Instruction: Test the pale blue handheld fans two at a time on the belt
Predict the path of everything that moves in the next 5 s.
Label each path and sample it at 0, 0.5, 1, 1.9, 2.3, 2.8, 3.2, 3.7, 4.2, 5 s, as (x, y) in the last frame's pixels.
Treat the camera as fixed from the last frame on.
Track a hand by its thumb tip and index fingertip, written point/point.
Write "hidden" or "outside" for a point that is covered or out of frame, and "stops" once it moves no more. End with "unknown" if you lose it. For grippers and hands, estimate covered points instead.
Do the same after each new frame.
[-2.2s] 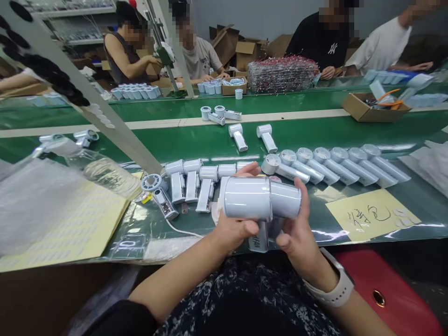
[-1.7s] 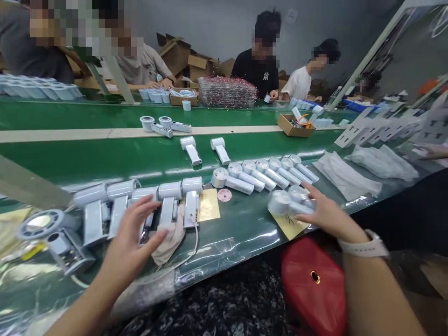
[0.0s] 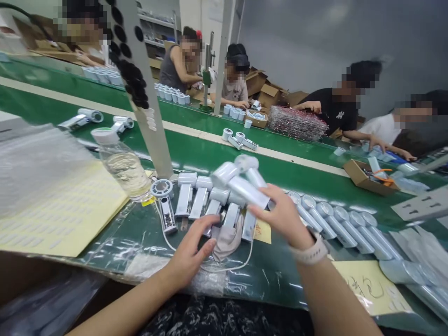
pale blue handheld fan: (239, 185) (215, 222) (196, 231) (217, 213) (225, 205) (216, 215) (213, 227) (228, 235) (237, 235) (250, 236)
pale blue handheld fan: (252, 173) (227, 211) (217, 222) (237, 204) (241, 197) (236, 201) (235, 207) (244, 211) (270, 212) (272, 237)
white charging cable: (221, 270) (221, 270) (221, 270) (213, 297) (214, 284) (219, 264) (212, 289) (219, 299) (186, 250) (186, 250)
left hand: (215, 236)/(222, 222) (204, 217)/(222, 224) (184, 216)/(206, 231) (195, 204)/(227, 213) (209, 192)/(233, 209) (197, 198)/(227, 220) (185, 215)/(223, 231) (198, 233)/(236, 236) unknown
right hand: (249, 205)/(251, 191) (262, 239)/(260, 227) (282, 208)/(284, 191) (229, 266)/(234, 282) (232, 250)/(235, 268) (234, 279)/(234, 296) (237, 266)/(236, 293) (246, 260)/(240, 288) (267, 259)/(258, 235) (271, 257)/(268, 236)

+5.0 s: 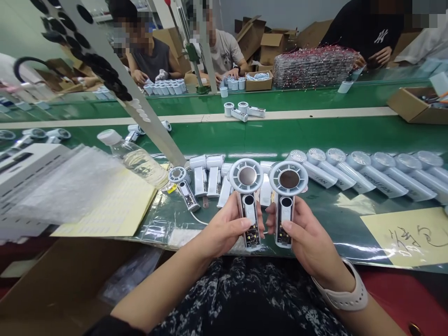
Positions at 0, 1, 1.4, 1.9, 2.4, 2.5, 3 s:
pale blue handheld fan: (248, 198) (245, 202) (247, 203) (248, 206) (257, 210) (254, 214) (257, 211)
pale blue handheld fan: (286, 199) (290, 204) (289, 207) (289, 206) (293, 214) (298, 216) (306, 218)
left hand: (257, 221)/(256, 205) (257, 214)/(254, 203) (260, 214)/(255, 202) (252, 205)/(249, 200) (267, 232)/(262, 202) (271, 237)/(266, 214) (256, 211)/(262, 205)
right hand: (281, 216)/(279, 198) (290, 210)/(280, 212) (286, 212)/(278, 213) (298, 204)/(279, 212) (301, 206)/(282, 204) (304, 205)/(282, 204) (315, 206)/(297, 214)

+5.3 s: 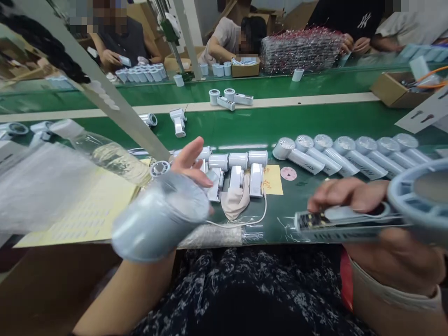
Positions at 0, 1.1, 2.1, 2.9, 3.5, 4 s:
pale blue handheld fan: hidden (227, 211) (241, 211) (249, 206) (249, 202) (177, 198)
left hand: (201, 209)/(200, 180) (253, 228)/(242, 191) (264, 234)/(249, 189) (266, 226)/(247, 189) (264, 221)/(242, 190) (234, 219)/(211, 182)
right hand: (366, 222)/(351, 206) (262, 208)/(257, 197) (263, 217)/(255, 207) (263, 217)/(259, 215) (258, 218)/(262, 216) (229, 207)/(238, 216)

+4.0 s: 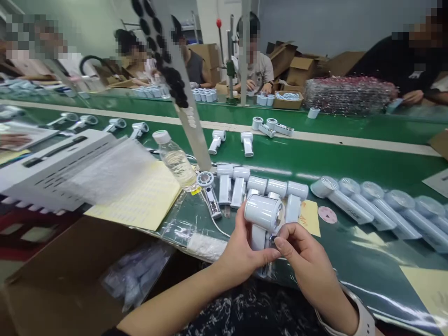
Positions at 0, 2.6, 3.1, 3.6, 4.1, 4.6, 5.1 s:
pale blue handheld fan: (262, 221) (292, 111) (289, 120) stops
pale blue handheld fan: (218, 140) (218, 140) (218, 140) (224, 154) (247, 207) (264, 215) (271, 217)
pale blue handheld fan: (247, 142) (247, 142) (250, 147) (255, 158) (271, 194) (281, 206) (294, 209)
white charging cable: (223, 232) hidden hidden hidden hidden (277, 256) (268, 279)
right hand: (276, 237)/(282, 248) (291, 131)/(295, 127) unknown

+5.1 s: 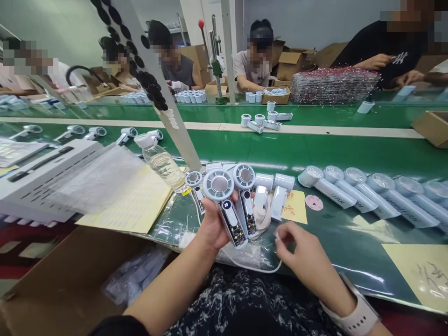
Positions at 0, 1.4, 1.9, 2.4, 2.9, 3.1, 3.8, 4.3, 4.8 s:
pale blue handheld fan: (224, 203) (228, 204) (220, 204) (224, 202) (238, 195) (242, 193) (248, 202) (249, 204) (251, 205)
pale blue handheld fan: (246, 194) (245, 193) (242, 194) (245, 194) (290, 203) (292, 213) (284, 218) (284, 220) (291, 222)
white charging cable: (258, 269) (246, 277) (242, 269) (249, 270) (210, 223) stops
left hand: (206, 198)/(236, 201) (206, 197)/(238, 207) (197, 201)/(232, 211) (203, 200)/(238, 201) unknown
right hand: (275, 240)/(278, 242) (251, 246)/(248, 264) (253, 239)/(255, 264) (262, 233)/(258, 252) (275, 231)/(274, 210) (284, 225)/(279, 214) (280, 231)/(272, 219) (280, 230)/(272, 223) (289, 226)/(277, 226)

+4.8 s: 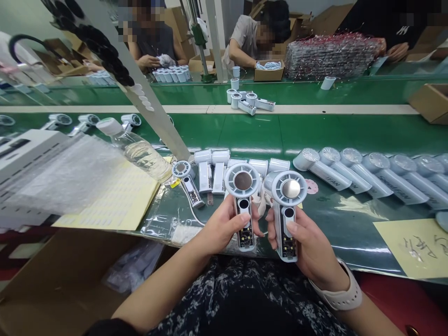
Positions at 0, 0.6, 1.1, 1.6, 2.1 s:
pale blue handheld fan: (243, 201) (247, 205) (255, 211) (246, 211) (242, 210)
pale blue handheld fan: (287, 210) (290, 210) (294, 216) (288, 216) (278, 216)
left hand: (252, 216)/(254, 210) (258, 219)/(256, 208) (248, 216)/(252, 202) (263, 234)/(260, 212) (240, 199)/(260, 209)
right hand: (285, 218)/(272, 217) (287, 216)/(276, 214) (304, 212)/(279, 213) (296, 207)/(280, 205) (282, 228)/(275, 199)

